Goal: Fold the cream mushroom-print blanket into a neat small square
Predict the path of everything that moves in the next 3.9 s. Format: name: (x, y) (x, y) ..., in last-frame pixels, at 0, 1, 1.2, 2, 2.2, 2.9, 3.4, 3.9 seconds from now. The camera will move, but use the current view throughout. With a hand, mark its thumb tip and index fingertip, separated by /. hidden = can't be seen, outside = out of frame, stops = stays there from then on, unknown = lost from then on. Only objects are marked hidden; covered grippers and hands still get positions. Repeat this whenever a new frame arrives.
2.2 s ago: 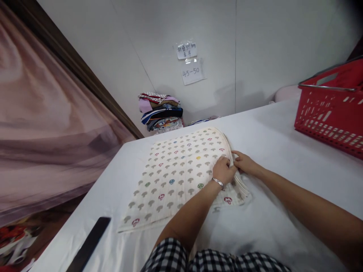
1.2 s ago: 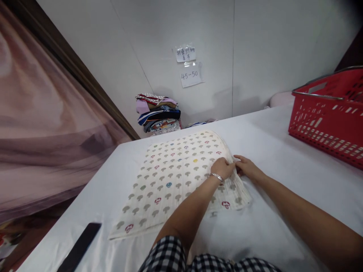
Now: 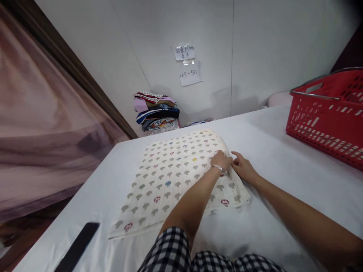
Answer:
left hand: (230, 159)/(224, 155) (225, 159)/(226, 162) (226, 156)/(226, 161) (227, 151)/(223, 145) (227, 152)/(225, 147) (217, 142)/(221, 141) (217, 140)/(220, 139) (218, 140)/(223, 138)
right hand: (231, 163)/(230, 153) (227, 155)/(227, 158) (227, 152)/(226, 153) stops

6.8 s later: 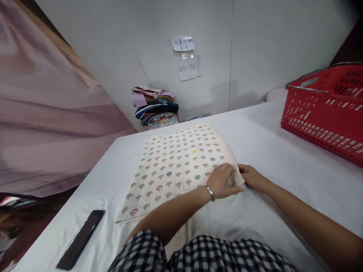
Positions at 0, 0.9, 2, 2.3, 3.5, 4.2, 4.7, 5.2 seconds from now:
left hand: (244, 192)/(237, 170) (232, 184)/(236, 179) (226, 170)/(224, 173) (228, 169)/(227, 173) (211, 161)/(204, 154) (221, 170)/(216, 159) (221, 171)/(216, 159) unknown
right hand: (236, 176)/(232, 174) (240, 181)/(244, 182) (236, 188)/(230, 182) (235, 162)/(237, 163) (237, 160)/(238, 162) (227, 144)/(227, 147) unknown

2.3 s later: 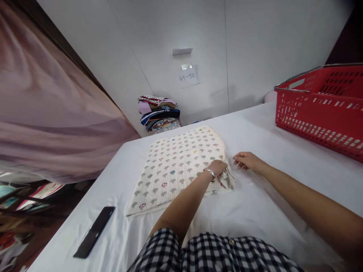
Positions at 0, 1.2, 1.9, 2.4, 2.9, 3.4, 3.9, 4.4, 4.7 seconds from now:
left hand: (226, 166)/(225, 169) (211, 160)/(205, 154) (220, 167)/(216, 158) (220, 167)/(216, 158) unknown
right hand: (233, 158)/(234, 160) (235, 158)/(236, 159) (225, 143)/(226, 146) unknown

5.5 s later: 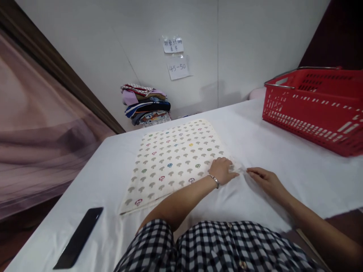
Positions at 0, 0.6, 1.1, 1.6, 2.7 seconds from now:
left hand: (238, 173)/(231, 165) (233, 166)/(233, 167) (224, 177)/(224, 168) (158, 194)/(163, 184) (181, 197)/(183, 183)
right hand: (250, 173)/(246, 172) (246, 169)/(243, 169) (238, 165)/(242, 170) (236, 165)/(240, 170) (236, 169)/(241, 170)

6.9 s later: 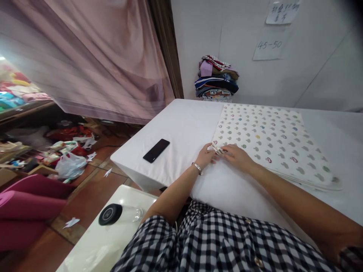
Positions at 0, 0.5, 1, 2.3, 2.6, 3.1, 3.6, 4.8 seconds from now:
cream mushroom-print blanket: (264, 135) (261, 130) (260, 128) (262, 130) (263, 130) (264, 130) stops
left hand: (217, 152)/(213, 144) (213, 156)/(215, 146) (212, 158)/(215, 146) (210, 152)/(209, 144) (214, 152)/(213, 147) (242, 157)/(239, 160) (240, 161)/(239, 162) (241, 149)/(240, 151)
right hand: (223, 154)/(219, 152) (222, 151)/(218, 151) (219, 154)/(215, 153) (288, 177)/(282, 170) (275, 169)/(269, 167) (267, 164)/(262, 165) (267, 168)/(261, 167) (269, 157)/(265, 161)

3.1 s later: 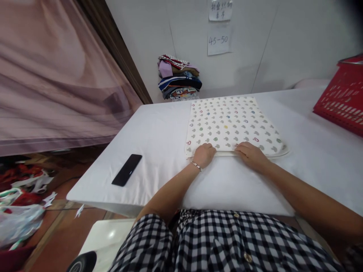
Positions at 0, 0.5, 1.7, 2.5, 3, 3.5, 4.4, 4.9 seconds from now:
left hand: (216, 152)/(215, 155) (215, 156)/(215, 156) (213, 145)/(213, 146) (212, 153)/(215, 155) (216, 154)/(218, 155) (218, 154)/(219, 155) (218, 151)/(220, 152) (218, 152)/(221, 153)

